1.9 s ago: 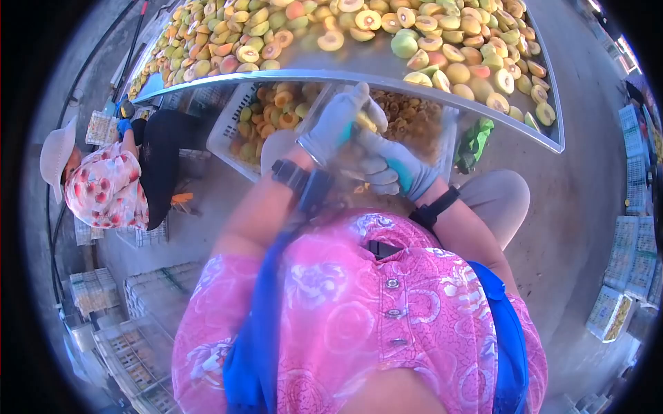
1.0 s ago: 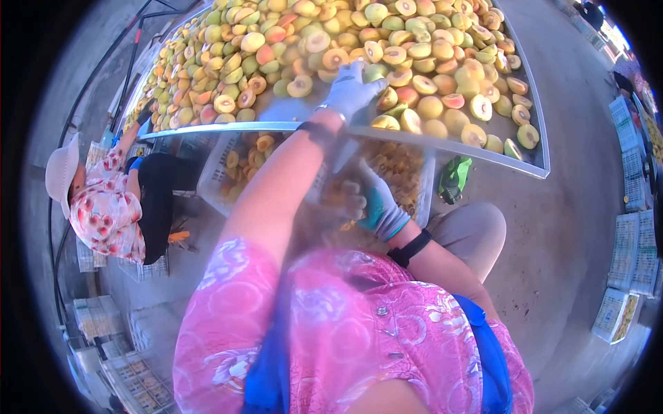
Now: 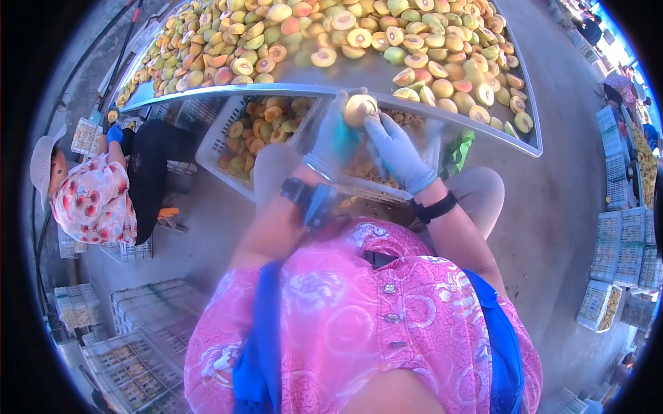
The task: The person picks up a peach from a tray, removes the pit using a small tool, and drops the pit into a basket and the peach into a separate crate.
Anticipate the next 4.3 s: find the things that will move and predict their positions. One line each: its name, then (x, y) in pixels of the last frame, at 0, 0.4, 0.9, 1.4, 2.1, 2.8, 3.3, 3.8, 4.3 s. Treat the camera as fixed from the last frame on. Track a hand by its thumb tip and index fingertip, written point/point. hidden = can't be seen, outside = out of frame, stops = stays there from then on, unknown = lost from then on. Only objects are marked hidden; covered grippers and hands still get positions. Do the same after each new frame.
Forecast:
small metal pitting tool: (369, 114) (357, 122) (349, 139) (351, 133) (356, 128) (360, 125) (370, 111) (362, 110) (360, 120)
green-skinned peach half: (359, 109) (352, 113) (347, 127) (350, 121) (346, 128) hidden hidden hidden hidden
yellow peach half: (323, 57) (323, 57) (323, 57) (323, 57) (323, 57) (326, 54) (336, 74) (352, 108) (351, 114)
peach pit: hidden hidden hidden hidden hidden (361, 121) (371, 108) (366, 103) (362, 111)
left hand: (338, 93)/(362, 92) (326, 96)/(357, 99) (327, 97)/(355, 112) (330, 94)/(361, 112) (331, 91)/(358, 116) (330, 54)/(315, 39) (332, 69)/(335, 64) (336, 91)/(358, 93) (339, 98)/(360, 99)
right hand: (370, 119)/(360, 123) (357, 132)/(354, 136) (350, 145)/(343, 157) (345, 142)/(335, 154) (352, 139)/(347, 160) (366, 123)/(362, 142) (377, 113)/(367, 127) (365, 111)/(352, 127) (360, 123)/(352, 140)

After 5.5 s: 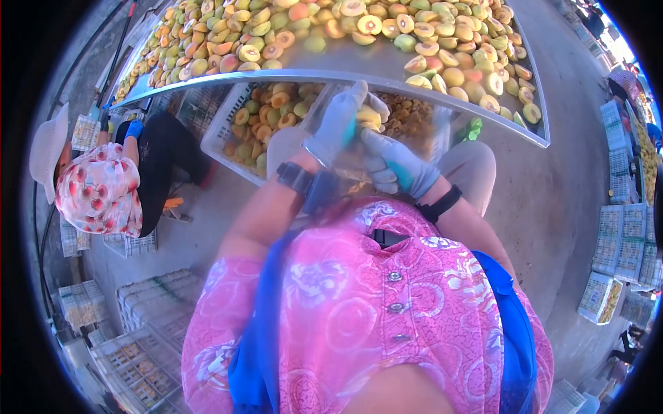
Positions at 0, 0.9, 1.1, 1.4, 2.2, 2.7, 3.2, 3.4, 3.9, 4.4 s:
small metal pitting tool: hidden (379, 117) (379, 106) (409, 73) (412, 75) (398, 86) (403, 98) (401, 101) (390, 111) hidden
orange-yellow peach half: (369, 25) (369, 25) (369, 25) (369, 25) (375, 46) (380, 77) (395, 92) (396, 94) (389, 103) (388, 122)
yellow peach half: (363, 37) (363, 37) (363, 37) (363, 37) (369, 65) (372, 68) stops
left hand: (362, 84)/(379, 108) (279, 74)/(289, 72) (356, 89)/(365, 86) (367, 87)/(369, 77) (381, 52)/(364, 41) (367, 59)/(388, 64) (383, 75)/(402, 75) (384, 75)/(400, 76) (375, 73)/(398, 91) (387, 89)/(393, 123)
right hand: (369, 136)/(365, 150) (372, 126)/(379, 117) (379, 123)/(386, 108) (408, 92)/(414, 82) (406, 80)/(405, 83) (399, 96)/(393, 105) (404, 105)/(393, 103) (400, 111)/(389, 108) (396, 121)/(380, 131) (391, 130)/(382, 149)

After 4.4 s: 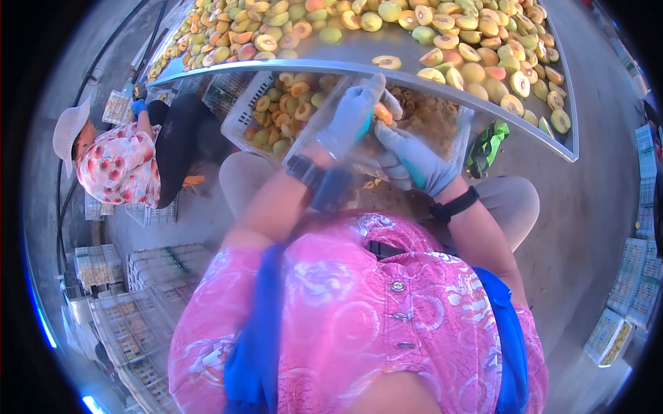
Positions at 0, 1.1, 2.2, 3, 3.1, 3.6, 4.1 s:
left hand: (379, 77)/(391, 116) (227, 122)/(227, 126) (249, 133)/(256, 136) (256, 144)/(261, 147) (257, 146)/(261, 150) (257, 153)/(255, 158) (279, 114)/(264, 98)
right hand: (383, 123)/(373, 143) (407, 164)/(408, 157) (361, 45)/(372, 38) (364, 45)/(376, 37) (364, 46)/(378, 39) (367, 46)/(378, 39) (361, 45)/(376, 42)

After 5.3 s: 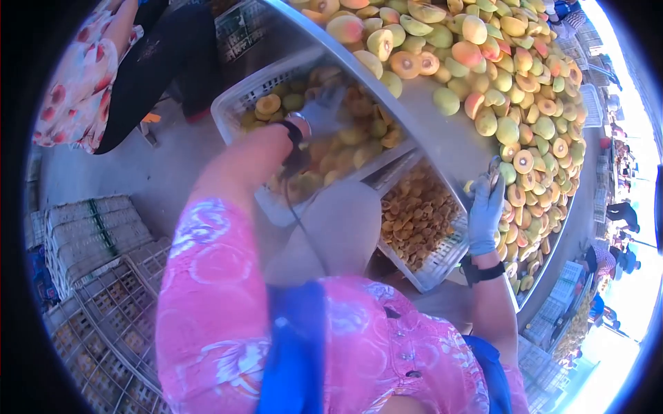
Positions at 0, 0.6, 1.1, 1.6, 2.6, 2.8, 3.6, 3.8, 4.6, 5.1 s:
small metal pitting tool: (493, 169) (490, 174) (488, 165) (487, 164) (486, 172) (487, 172) (486, 173) (529, 207) (517, 250) (494, 267)
white crate of peach halves: (311, 132) (311, 132) (311, 132) (311, 132) (311, 132) (311, 132) (318, 139) (333, 147) stops
blushed yellow peach half: (473, 105) (473, 105) (473, 105) (473, 105) (473, 105) (473, 105) (473, 105) (473, 105) (477, 126) (495, 237)
left hand: (349, 127)/(345, 84) (384, 114)/(378, 104) (362, 83)/(362, 81) (392, 66)/(393, 63) (384, 114)/(380, 111) (355, 97)/(351, 90) (300, 165)/(311, 135) (411, 153)/(429, 121) (487, 141)/(480, 114) (507, 244)/(512, 236)
right hand: (483, 179)/(483, 177) (478, 182)/(485, 174) (477, 175)/(492, 168) (478, 174)/(488, 170) (474, 183)/(477, 179) (473, 181)/(477, 178) (480, 180)/(489, 174) (517, 215)/(510, 207) (506, 264)/(500, 254) (483, 283)/(481, 270)

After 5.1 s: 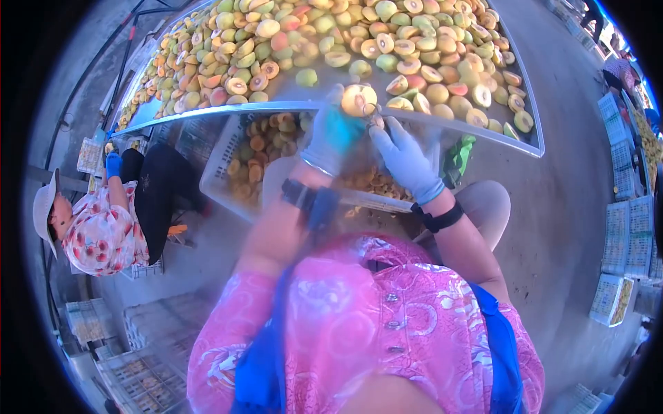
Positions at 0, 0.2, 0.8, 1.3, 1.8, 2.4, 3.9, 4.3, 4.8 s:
small metal pitting tool: (374, 115) (376, 127) (375, 135) (378, 136) (382, 144) hidden (384, 128) (391, 126) (391, 132)
blushed yellow peach half: (358, 99) (367, 119) (367, 130) (372, 127) (374, 130) (375, 140) hidden hidden hidden
yellow peach half: (354, 96) (354, 96) (354, 96) (354, 96) (354, 96) (354, 96) (361, 91) (362, 110) (378, 125)
left hand: (345, 91)/(364, 84) (348, 104)/(370, 98) (348, 113)/(371, 107) (355, 108)/(374, 108) (367, 99)/(385, 113) (370, 106)/(384, 137) (367, 90)/(357, 83) (353, 102)/(371, 97) (371, 112)/(391, 109)
right hand: (374, 133)/(377, 129) (376, 144)/(380, 146) (375, 150)/(377, 150) (377, 150)/(381, 134) (384, 153)/(373, 160) (379, 159)/(369, 169) (394, 138)/(377, 148) (395, 138)/(384, 147) (393, 142)/(381, 143)

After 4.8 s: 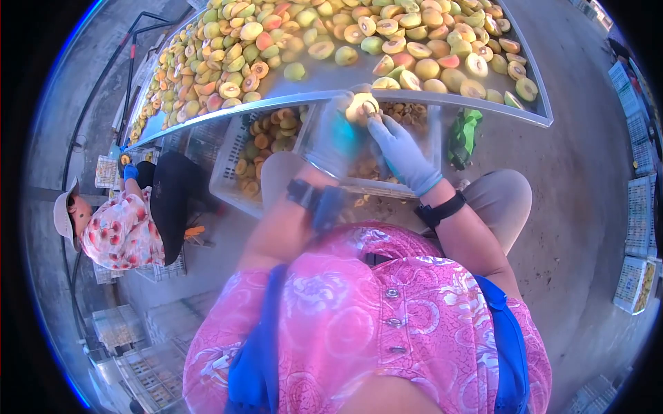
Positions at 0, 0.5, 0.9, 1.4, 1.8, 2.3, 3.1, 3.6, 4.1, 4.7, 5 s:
small metal pitting tool: (370, 112) (367, 118) (361, 121) (354, 125) (349, 129) (348, 127) (364, 104) (364, 110) (364, 118) hidden hidden
yellow peach half: (362, 108) (361, 109) (359, 116) (350, 124) (271, 113) hidden hidden hidden hidden hidden hidden
green-skinned peach half: (294, 71) (294, 71) (294, 71) (294, 71) (294, 71) (297, 67) (352, 96) (359, 105) (358, 106) (354, 113) (340, 118)
left hand: (345, 95)/(368, 89) (346, 87)/(370, 96) (341, 80)/(370, 106) (337, 89)/(362, 116) (264, 91)/(272, 93) (308, 71)/(288, 64) (342, 93)/(353, 85) (337, 92)/(362, 91) (332, 88)/(354, 93) (330, 88)/(352, 103) (321, 94)/(345, 103)
right hand: (371, 121)/(362, 125) (367, 127)/(359, 134) (366, 131)/(357, 144) (359, 137)/(350, 155) (361, 130)/(348, 146) (357, 129)/(344, 145) (368, 113)/(361, 127) (365, 121)/(366, 123) (362, 130)/(365, 131) (362, 135)/(355, 140) (353, 131)/(346, 145)

